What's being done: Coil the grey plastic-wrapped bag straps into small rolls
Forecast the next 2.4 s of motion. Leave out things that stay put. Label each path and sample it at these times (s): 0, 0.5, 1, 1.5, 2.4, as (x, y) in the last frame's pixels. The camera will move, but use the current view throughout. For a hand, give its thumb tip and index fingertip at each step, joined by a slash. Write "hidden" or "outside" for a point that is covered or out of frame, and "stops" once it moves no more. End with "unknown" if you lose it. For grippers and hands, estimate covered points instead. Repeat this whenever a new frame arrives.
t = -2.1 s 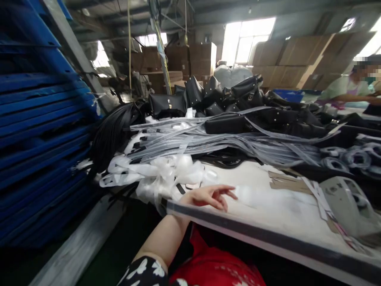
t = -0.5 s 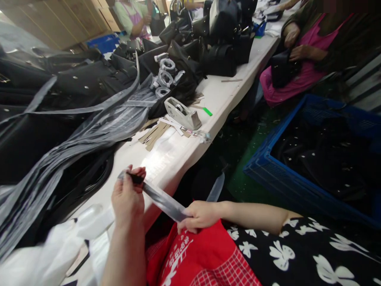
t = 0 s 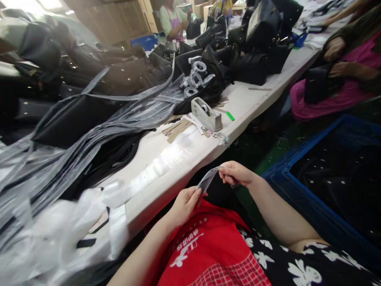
grey plastic-wrapped bag strap: (211, 175) (198, 194) (199, 193) (202, 200) (197, 209)
left hand: (202, 188)/(205, 197) (159, 178)/(172, 179) (181, 193)/(184, 191) (193, 207)/(189, 212) (195, 205)/(196, 214)
right hand: (218, 170)/(221, 181) (215, 200)/(220, 207) (223, 197)/(216, 195) (213, 200)/(209, 199) (202, 210)/(195, 199)

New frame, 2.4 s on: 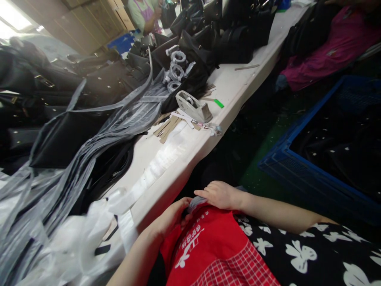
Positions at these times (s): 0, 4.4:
grey plastic-wrapped bag strap: (196, 203) (177, 193)
left hand: (192, 200)/(196, 208) (170, 197)/(179, 188)

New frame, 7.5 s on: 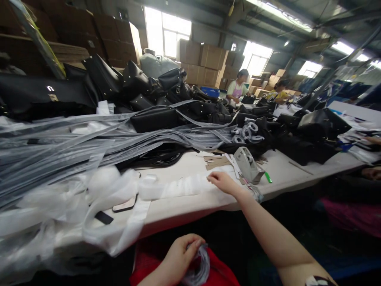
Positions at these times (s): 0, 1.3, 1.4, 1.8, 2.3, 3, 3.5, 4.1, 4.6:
grey plastic-wrapped bag strap: (197, 266) (194, 261) (194, 264) (196, 267) (196, 266) (194, 261) stops
brown paper strip: hidden (203, 173) (195, 186) (193, 192) (193, 196) (193, 195) stops
left hand: (202, 239)/(205, 245) (197, 237)/(201, 240) (198, 238)/(202, 241) (200, 241)/(204, 243) (200, 241)/(205, 243) (198, 236)/(203, 240) (197, 235)/(202, 238) (198, 236)/(202, 239) (197, 239)/(201, 241)
right hand: (209, 178)/(209, 182) (206, 175)/(204, 175) (201, 187)/(201, 189) (197, 195)/(195, 193) (196, 197)/(196, 197) (195, 198)/(196, 197) (197, 198)/(197, 199) (197, 197)/(198, 199) (201, 194)/(199, 192)

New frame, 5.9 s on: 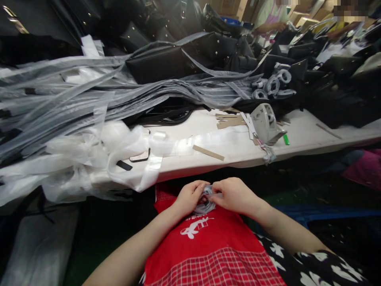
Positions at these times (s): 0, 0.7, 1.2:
left hand: (205, 184)/(210, 186) (214, 194)/(214, 200) (209, 189)/(208, 195)
right hand: (212, 197)/(216, 197) (208, 182)/(213, 192) (213, 187)/(211, 192)

